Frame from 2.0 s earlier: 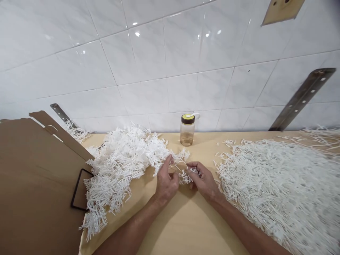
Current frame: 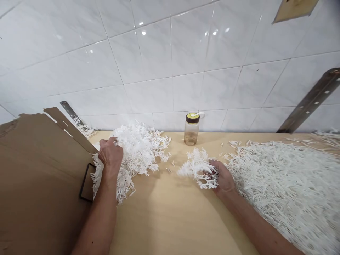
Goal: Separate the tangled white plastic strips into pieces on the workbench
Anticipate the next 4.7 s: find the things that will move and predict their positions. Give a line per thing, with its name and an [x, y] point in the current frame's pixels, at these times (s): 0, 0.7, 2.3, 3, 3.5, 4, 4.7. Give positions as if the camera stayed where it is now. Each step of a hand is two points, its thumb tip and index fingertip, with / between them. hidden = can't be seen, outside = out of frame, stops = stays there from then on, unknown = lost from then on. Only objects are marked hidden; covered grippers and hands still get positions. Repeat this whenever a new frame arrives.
large tangle of white plastic strips: [127, 154] [123, 160] stops
branched white plastic sprig: [199, 169] [201, 163] [210, 158] [203, 168] [201, 170] [198, 173] [193, 177]
left hand: [116, 145]/[117, 139] [169, 157]/[174, 150] [199, 167]/[194, 164] [206, 175]/[202, 169] [204, 176]/[199, 169] [199, 171]/[196, 172] [201, 176]/[195, 170]
right hand: [210, 160]/[209, 169] [208, 157]/[210, 170] [208, 153]/[212, 165] [206, 182]/[205, 183] [213, 189]/[205, 179] [213, 191]/[205, 184] [208, 199]/[199, 198]

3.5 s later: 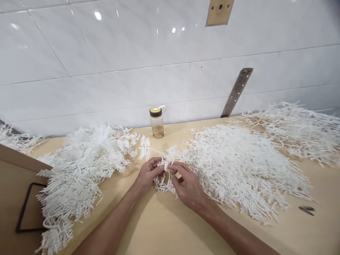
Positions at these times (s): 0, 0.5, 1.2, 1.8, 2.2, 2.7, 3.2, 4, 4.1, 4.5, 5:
branched white plastic sprig: [164, 161] [162, 165] [157, 170] [158, 169] [157, 164] [163, 165] [167, 161] [162, 159] [162, 159] [160, 159] [158, 159]
small cluster of white plastic strips: hidden hidden hidden hidden hidden hidden [177, 176] [170, 175] [169, 174] stops
left hand: [166, 166]/[163, 160] [160, 163]/[159, 165] [164, 167]/[160, 162] [157, 162]/[155, 162] [157, 162]/[156, 156] [162, 163]/[161, 164] [178, 180]/[174, 178] [171, 169]/[167, 174] [169, 168]/[166, 172] stops
right hand: [173, 175]/[167, 168] [174, 177]/[167, 173] [171, 185]/[164, 187] [171, 181]/[168, 182] [172, 182]/[169, 178] [179, 171]/[180, 176] [180, 166]/[182, 171] [176, 172]/[178, 170] [176, 173]/[177, 171] [178, 172]/[177, 172] [176, 173]/[176, 170]

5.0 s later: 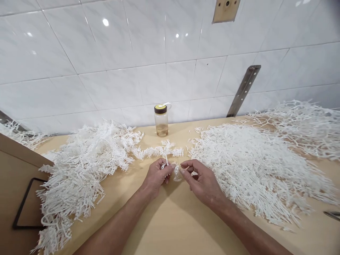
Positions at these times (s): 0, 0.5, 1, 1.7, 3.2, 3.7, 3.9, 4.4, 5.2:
small cluster of white plastic strips: [172, 171] [173, 172] [175, 173] [175, 171] [176, 174] [176, 175] [176, 175] [178, 178] [177, 176]
left hand: [177, 165]/[170, 168] [177, 162]/[171, 167] [177, 165]/[171, 170] [177, 167]/[178, 169] [179, 170]/[180, 176] [179, 171]/[179, 178] [178, 170]/[177, 177] [183, 171]/[180, 179] [181, 168]/[180, 176]
right hand: [182, 169]/[182, 167] [181, 172]/[181, 175] [184, 170]/[186, 174] [181, 171]/[180, 173] [182, 168]/[182, 176] [183, 170]/[181, 174] [184, 171]/[181, 174] [203, 157]/[201, 158] [184, 169]/[181, 171]

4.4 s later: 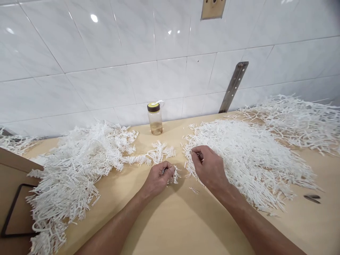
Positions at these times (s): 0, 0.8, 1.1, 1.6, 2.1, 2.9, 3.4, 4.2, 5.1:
left hand: [176, 167]/[173, 175] [174, 164]/[173, 172] [174, 168]/[173, 175] [175, 167]/[172, 176] [174, 165]/[173, 173] [174, 164]/[173, 172] [173, 167]/[172, 174] [171, 162]/[170, 170] [173, 164]/[169, 172]
right hand: [195, 152]/[193, 153] [177, 165]/[174, 167] [179, 165]/[177, 169] [185, 159]/[182, 164] [191, 154]/[191, 155] [177, 165]/[173, 166] [178, 168]/[176, 173] [184, 159]/[181, 157] [176, 168]/[173, 168]

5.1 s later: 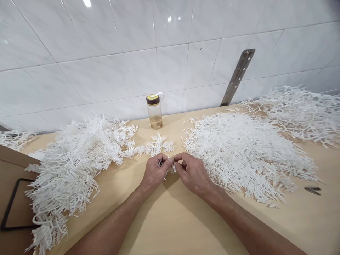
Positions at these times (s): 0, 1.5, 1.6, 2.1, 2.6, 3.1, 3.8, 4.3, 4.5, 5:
right hand: [177, 163]/[173, 162] [176, 160]/[174, 164] [175, 162]/[173, 168] [174, 166]/[172, 167] [176, 163]/[177, 167] [175, 162]/[173, 164] [176, 162]/[176, 166] [181, 160]/[180, 164] [191, 154]/[189, 156] [176, 161]/[174, 163]

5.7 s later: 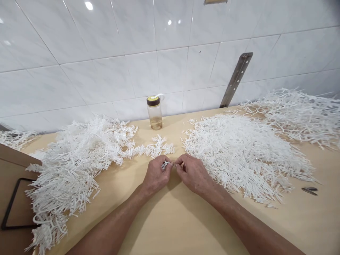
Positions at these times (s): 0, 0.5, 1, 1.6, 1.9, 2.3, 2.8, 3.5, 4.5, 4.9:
left hand: [173, 163]/[172, 167] [172, 159]/[171, 164] [173, 158]/[170, 163] [173, 159]/[171, 164] [174, 160]/[171, 164] [174, 160]/[171, 165] [174, 160]/[171, 164] [172, 159]/[169, 152] [173, 157]/[172, 160] [173, 160]/[171, 163]
right hand: [179, 165]/[178, 168] [181, 156]/[181, 159] [190, 153]/[185, 149] [175, 164]/[176, 166] [177, 163]/[176, 165] [175, 165]/[175, 166] [176, 164]/[177, 167] [194, 148]/[193, 146] [178, 158]/[177, 161] [180, 157]/[179, 160]

